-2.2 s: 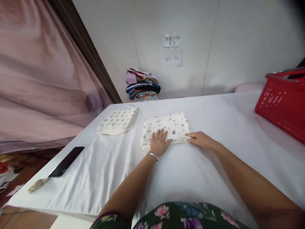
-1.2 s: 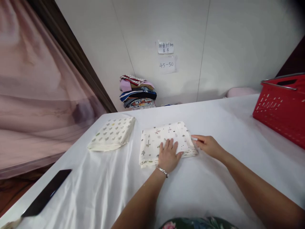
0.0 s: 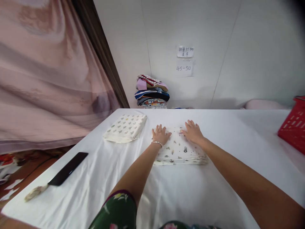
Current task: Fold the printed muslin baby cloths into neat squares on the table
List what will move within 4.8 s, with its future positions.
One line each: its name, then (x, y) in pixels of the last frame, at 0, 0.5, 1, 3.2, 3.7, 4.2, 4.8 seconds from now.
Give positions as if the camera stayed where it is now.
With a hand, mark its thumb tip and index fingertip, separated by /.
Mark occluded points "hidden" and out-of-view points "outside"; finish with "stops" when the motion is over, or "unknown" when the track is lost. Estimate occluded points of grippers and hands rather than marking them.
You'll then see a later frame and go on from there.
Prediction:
white muslin cloth with small mixed animal prints: (180, 146) (179, 146) (175, 143) (172, 158) (172, 158) (174, 149) (177, 154)
left hand: (171, 134)/(165, 129) (167, 134)/(162, 130) (158, 142)/(151, 140) unknown
right hand: (182, 132)/(186, 126) (183, 134)/(186, 129) (196, 147)/(198, 138) unknown

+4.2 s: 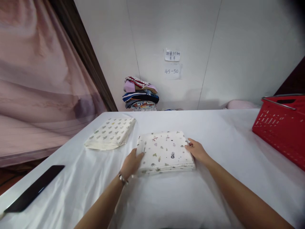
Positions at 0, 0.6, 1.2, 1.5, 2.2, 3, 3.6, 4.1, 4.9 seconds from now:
white muslin cloth with small mixed animal prints: (164, 151) (167, 155) (167, 154) (167, 153) (166, 155) (164, 153) (167, 143) (164, 140) (167, 140)
left hand: (142, 152)/(138, 150) (154, 144)/(148, 137) (142, 155)/(136, 152) (142, 152)/(136, 148) (152, 165)/(146, 154) (140, 151)/(135, 148) (158, 138)/(156, 133) (153, 164)/(154, 161) (156, 173)/(153, 168)
right hand: (186, 146)/(184, 141) (168, 141)/(169, 131) (184, 152)/(185, 142) (186, 158)/(187, 149) (167, 147)/(169, 139) unknown

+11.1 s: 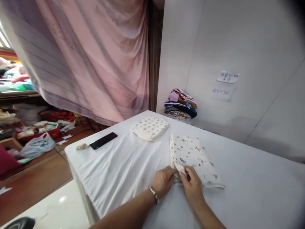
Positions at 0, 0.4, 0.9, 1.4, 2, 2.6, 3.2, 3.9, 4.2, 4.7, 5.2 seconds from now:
left hand: (173, 178)/(177, 177) (172, 178)/(176, 178) (170, 176)/(174, 176) (174, 178)/(182, 173) (176, 177)/(181, 175) (180, 182)/(185, 179) (182, 182)/(185, 179) (182, 182)/(184, 180) (185, 185)/(186, 177) (184, 185)/(185, 182) (184, 187)/(184, 184)
right hand: (182, 174)/(181, 173) (179, 173)/(179, 174) (180, 179)/(175, 173) (184, 183)/(180, 177) (227, 182)/(226, 178) (219, 178)/(222, 180) (229, 189)/(224, 179) (228, 189)/(224, 183) (229, 190)/(224, 180) (226, 190)/(223, 185) (192, 184)/(190, 171)

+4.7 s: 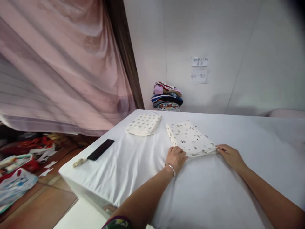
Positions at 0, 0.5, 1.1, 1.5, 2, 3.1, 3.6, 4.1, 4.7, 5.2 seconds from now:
white muslin cloth with small mixed animal prints: (189, 139) (189, 138) (192, 139) (191, 139) (187, 139) (184, 146) stops
left hand: (187, 157)/(187, 156) (187, 159)/(187, 157) (172, 128)/(166, 128) (170, 123)/(169, 124) unknown
right hand: (218, 150)/(215, 148) (193, 155)/(189, 146) (190, 161)/(186, 150) (190, 161)/(186, 150) (195, 157)/(189, 152) (192, 164)/(190, 164) (194, 162)/(192, 165) (193, 164)/(192, 166) (194, 162)/(192, 164) (194, 161)/(193, 164)

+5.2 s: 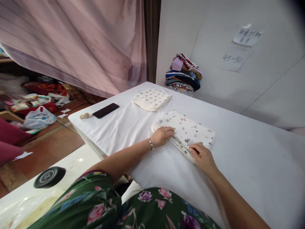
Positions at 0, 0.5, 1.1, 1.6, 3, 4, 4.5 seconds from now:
left hand: (171, 135)/(174, 138) (174, 140)/(175, 140) (174, 140)/(174, 141) (173, 142)/(174, 140) (152, 128)/(159, 125) (175, 139)/(179, 132) (165, 119)/(163, 115)
right hand: (192, 148)/(189, 150) (191, 148)/(190, 150) (190, 151)/(187, 152) (189, 153)/(187, 153) (187, 154)/(182, 151) (185, 152)/(180, 151) (214, 137)/(217, 134)

